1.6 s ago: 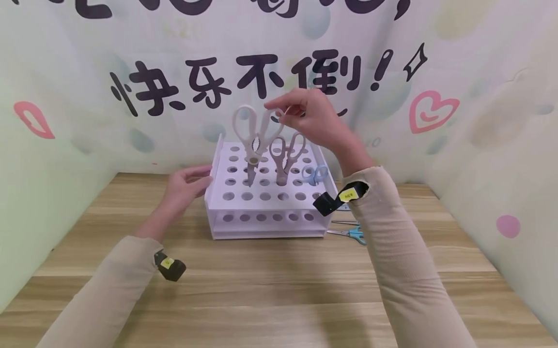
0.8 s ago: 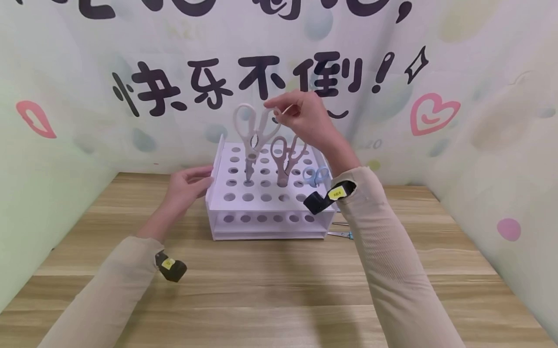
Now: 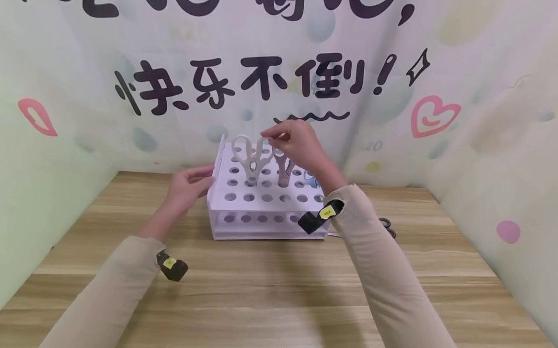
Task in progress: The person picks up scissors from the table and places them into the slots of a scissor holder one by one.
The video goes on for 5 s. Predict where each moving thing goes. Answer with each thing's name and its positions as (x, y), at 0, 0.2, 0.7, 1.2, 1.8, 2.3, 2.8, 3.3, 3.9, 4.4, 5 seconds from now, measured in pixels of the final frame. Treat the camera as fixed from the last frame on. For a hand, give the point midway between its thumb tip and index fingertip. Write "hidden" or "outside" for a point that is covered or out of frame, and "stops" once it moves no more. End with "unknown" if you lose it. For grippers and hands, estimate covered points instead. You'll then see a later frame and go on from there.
right hand: (265, 139) (265, 138) (259, 139) (260, 140) (261, 143) (261, 143) (275, 140) (313, 145) (352, 176) (365, 211) (370, 235)

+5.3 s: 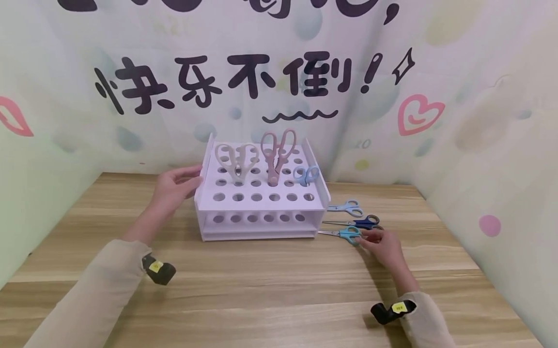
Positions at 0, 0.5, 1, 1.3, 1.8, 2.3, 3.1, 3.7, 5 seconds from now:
turquoise-handled scissors: (345, 234) (345, 233) (345, 233) (346, 232) (346, 228) (346, 222) (339, 212) (339, 202) (342, 157)
right hand: (357, 236) (355, 239) (354, 240) (355, 239) (357, 233) (356, 224) (349, 210) (351, 193) (354, 142)

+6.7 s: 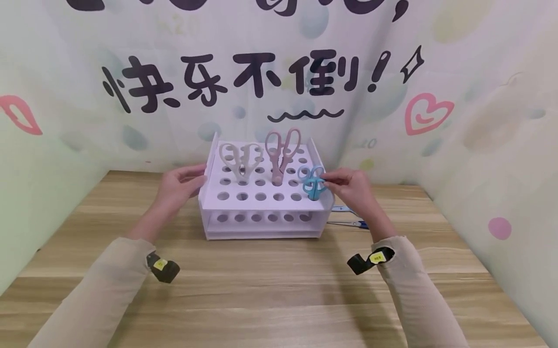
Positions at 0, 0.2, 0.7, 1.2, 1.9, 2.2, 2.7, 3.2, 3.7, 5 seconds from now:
right hand: (321, 181) (320, 183) (322, 185) (323, 185) (348, 189) (362, 200) (380, 213) (385, 224) (384, 227) (381, 231)

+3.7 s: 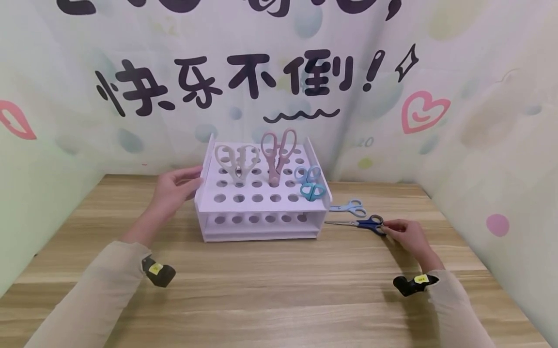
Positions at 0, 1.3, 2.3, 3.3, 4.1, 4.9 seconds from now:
navy-handled scissors: (363, 223) (364, 224) (367, 215) (355, 199) (348, 201) (322, 197)
right hand: (381, 226) (379, 230) (384, 218) (369, 195) (359, 195) (335, 189)

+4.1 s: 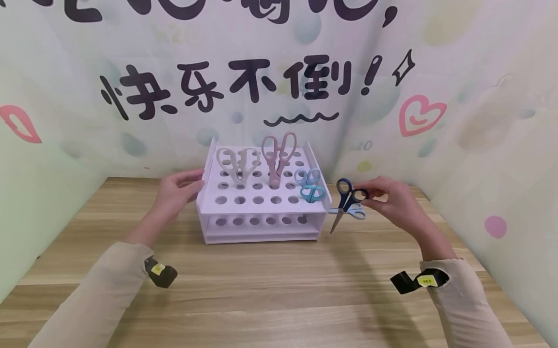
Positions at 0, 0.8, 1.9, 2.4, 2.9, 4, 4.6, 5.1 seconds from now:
navy-handled scissors: (346, 202) (320, 198) (291, 165) (282, 169) (279, 175) (278, 186) stops
right hand: (357, 196) (334, 190) (306, 150) (295, 155) (289, 164) (286, 176) (286, 174) (290, 172)

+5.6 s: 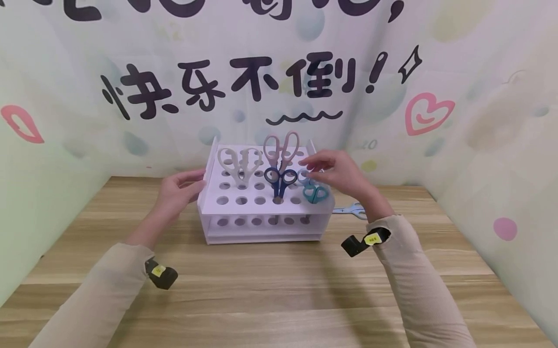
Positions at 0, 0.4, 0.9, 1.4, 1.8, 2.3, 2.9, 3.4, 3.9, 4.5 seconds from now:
right hand: (305, 170) (326, 173) (348, 190) (359, 203) (365, 211) (367, 214) (364, 213) (363, 214) (364, 215) (371, 212)

